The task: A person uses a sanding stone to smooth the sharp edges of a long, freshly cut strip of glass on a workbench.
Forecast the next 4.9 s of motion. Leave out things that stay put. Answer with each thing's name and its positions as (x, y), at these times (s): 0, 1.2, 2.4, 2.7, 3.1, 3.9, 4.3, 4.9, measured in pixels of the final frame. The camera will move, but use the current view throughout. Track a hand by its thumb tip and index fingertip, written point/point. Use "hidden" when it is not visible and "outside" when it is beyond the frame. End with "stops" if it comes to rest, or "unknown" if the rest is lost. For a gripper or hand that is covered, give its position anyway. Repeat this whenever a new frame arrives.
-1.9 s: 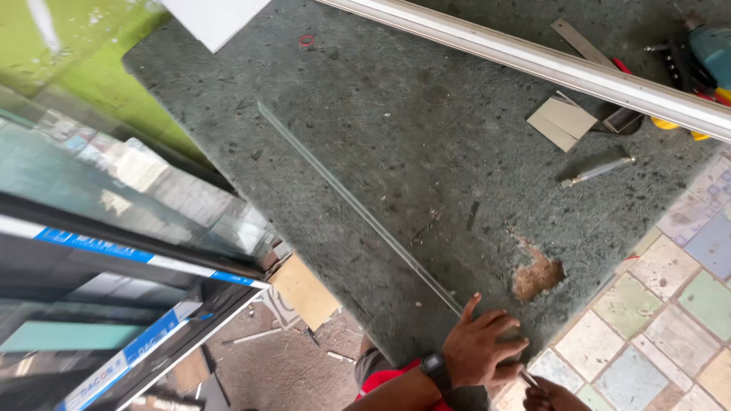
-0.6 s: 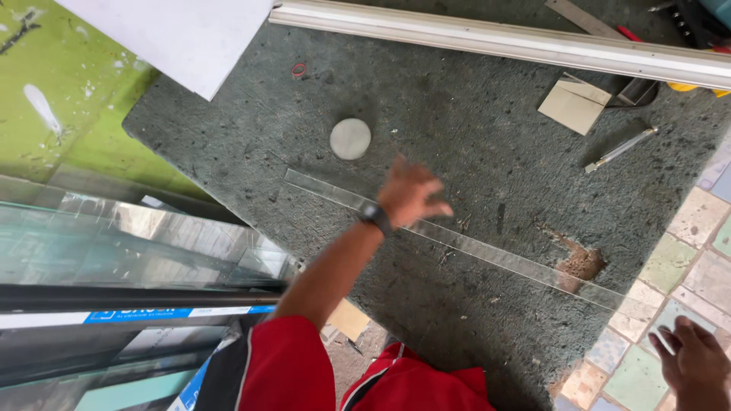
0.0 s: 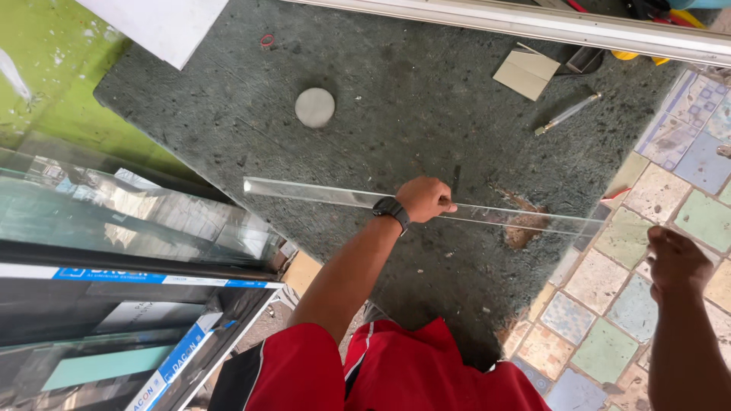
long clear glass strip: (455, 212) (359, 179) (432, 256) (439, 270) (441, 280) (459, 293) (461, 293) (463, 287)
left hand: (456, 210)/(448, 214) (347, 166)/(343, 158) (412, 283)/(418, 276) (424, 297)/(428, 289) (434, 298)/(439, 295) (504, 283)/(477, 282) (505, 278)/(474, 282) (554, 322)/(538, 316)
right hand: (649, 237)/(662, 235) (465, 294)/(478, 268) (542, 191)/(535, 177) (539, 188)/(529, 176) (530, 209)/(530, 175) (553, 217)/(543, 176) (574, 188)/(568, 144) (630, 234)/(630, 248)

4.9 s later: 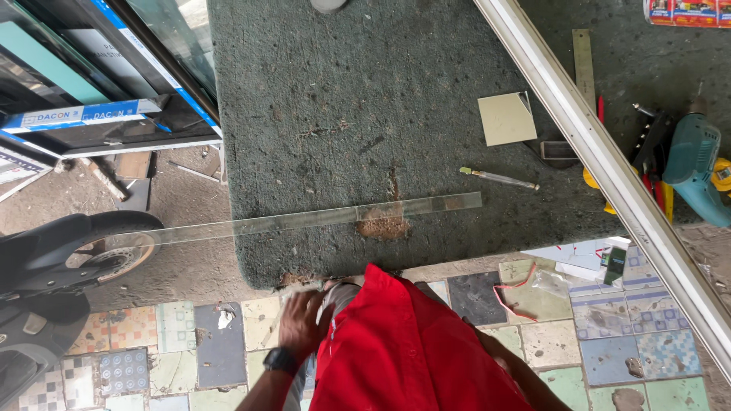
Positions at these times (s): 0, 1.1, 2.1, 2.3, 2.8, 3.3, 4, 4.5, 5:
red marker pen with white end: (601, 108) (601, 108) (603, 100) (609, 100) (627, 140) (648, 135) (626, 139) (645, 132) (553, 209)
long white aluminium profile: (603, 158) (603, 158) (603, 158) (603, 158) (584, 128) (597, 115) (576, 135) (584, 121) (607, 154)
yellow tape measure: (591, 178) (591, 178) (591, 178) (591, 178) (591, 178) (591, 178) (591, 178) (592, 183) (511, 218)
left hand: (332, 307)/(327, 294) (372, 278)/(363, 290) (441, 255)/(441, 252) (446, 243)/(443, 241) (459, 228)/(456, 224) (465, 238)/(461, 235) (544, 219)/(552, 200) (593, 195)/(596, 178) (546, 226)/(517, 208)
right hand: (465, 319)/(459, 332) (468, 269)/(469, 276) (599, 123)/(600, 120) (602, 108)/(594, 98) (583, 186)/(609, 151) (605, 176)/(629, 146) (588, 184)/(609, 147) (606, 166)/(629, 138) (528, 219)/(539, 208)

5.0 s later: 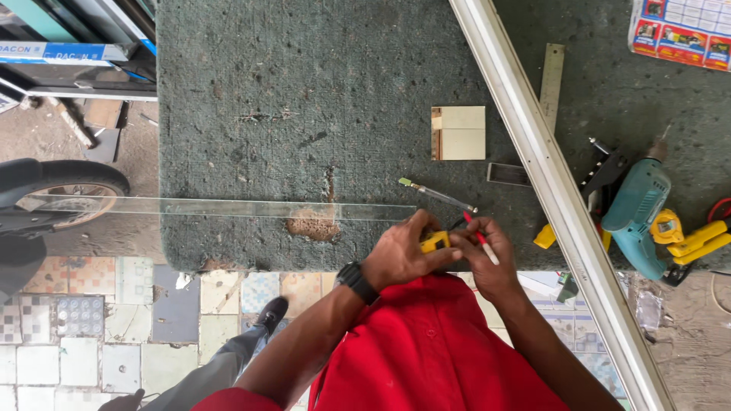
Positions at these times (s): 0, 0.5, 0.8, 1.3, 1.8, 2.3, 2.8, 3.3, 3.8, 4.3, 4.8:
red marker pen with white end: (481, 239) (448, 232) (435, 224) (432, 225) (422, 227) (393, 213) (397, 213) (398, 213) (398, 211) (397, 212) (466, 208)
yellow tape measure: (435, 242) (316, 220) (312, 213) (313, 215) (314, 217) (315, 215) (315, 215) (314, 215) (314, 215) (315, 215) (298, 174)
left hand: (459, 260)/(442, 233) (327, 227)/(316, 225) (326, 219)/(311, 217) (326, 220)/(312, 220) (325, 218)/(314, 217) (325, 218)/(314, 217) (324, 218)/(313, 217) (322, 219)/(313, 218) (324, 218)/(313, 216) (324, 218)/(313, 216) (334, 182)/(303, 166)
right hand: (457, 244)/(471, 234) (431, 228)/(447, 224) (426, 222)/(438, 220) (423, 219)/(436, 217) (416, 215)/(412, 203) (383, 223)/(380, 214) (385, 220)/(385, 214) (385, 220)/(386, 213) (386, 218)/(386, 212) (385, 217)/(385, 212) (454, 211)/(462, 196)

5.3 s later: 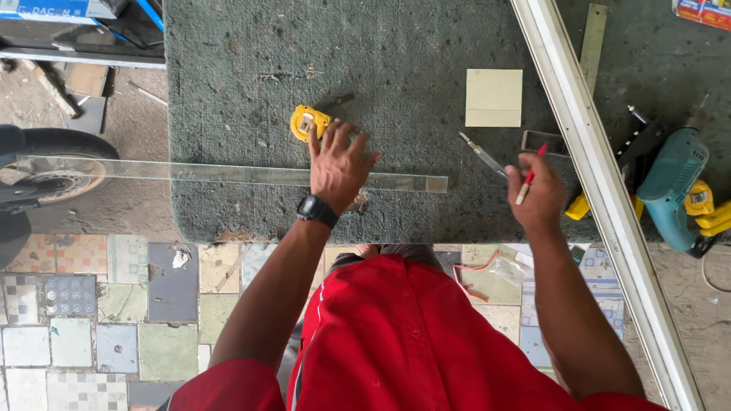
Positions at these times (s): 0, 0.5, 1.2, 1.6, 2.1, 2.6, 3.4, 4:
red marker pen with white end: (531, 174) (565, 132) (559, 174) (497, 218) (431, 198) (427, 192) stops
steel try square: (592, 55) (569, 82) (516, 112) (450, 126) (395, 134) stops
left hand: (381, 156)/(365, 143) (377, 173)/(373, 164) (438, 178)/(443, 167) (451, 174)/(463, 152) (380, 210)/(393, 203) (383, 219)/(392, 200) stops
right hand: (509, 176)/(519, 165) (539, 136)/(555, 125) (547, 160)/(565, 160) (459, 214)/(487, 206) (415, 201)/(421, 193) stops

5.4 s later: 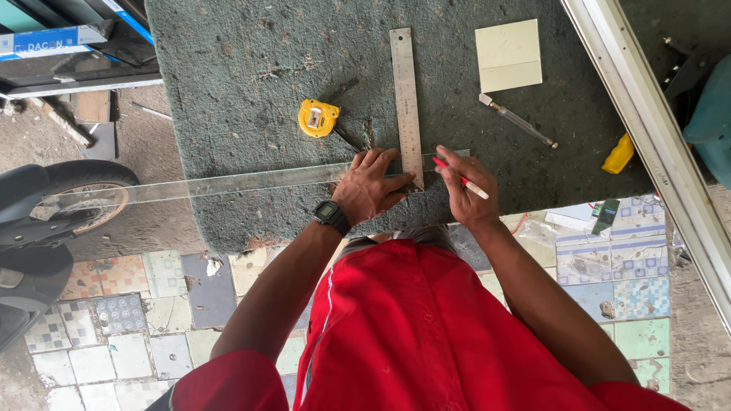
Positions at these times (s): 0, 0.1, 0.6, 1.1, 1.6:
right hand: (444, 175)/(438, 158) (439, 174)/(436, 162) (434, 172)/(436, 166) (432, 173)/(435, 168) (433, 187)/(435, 181)

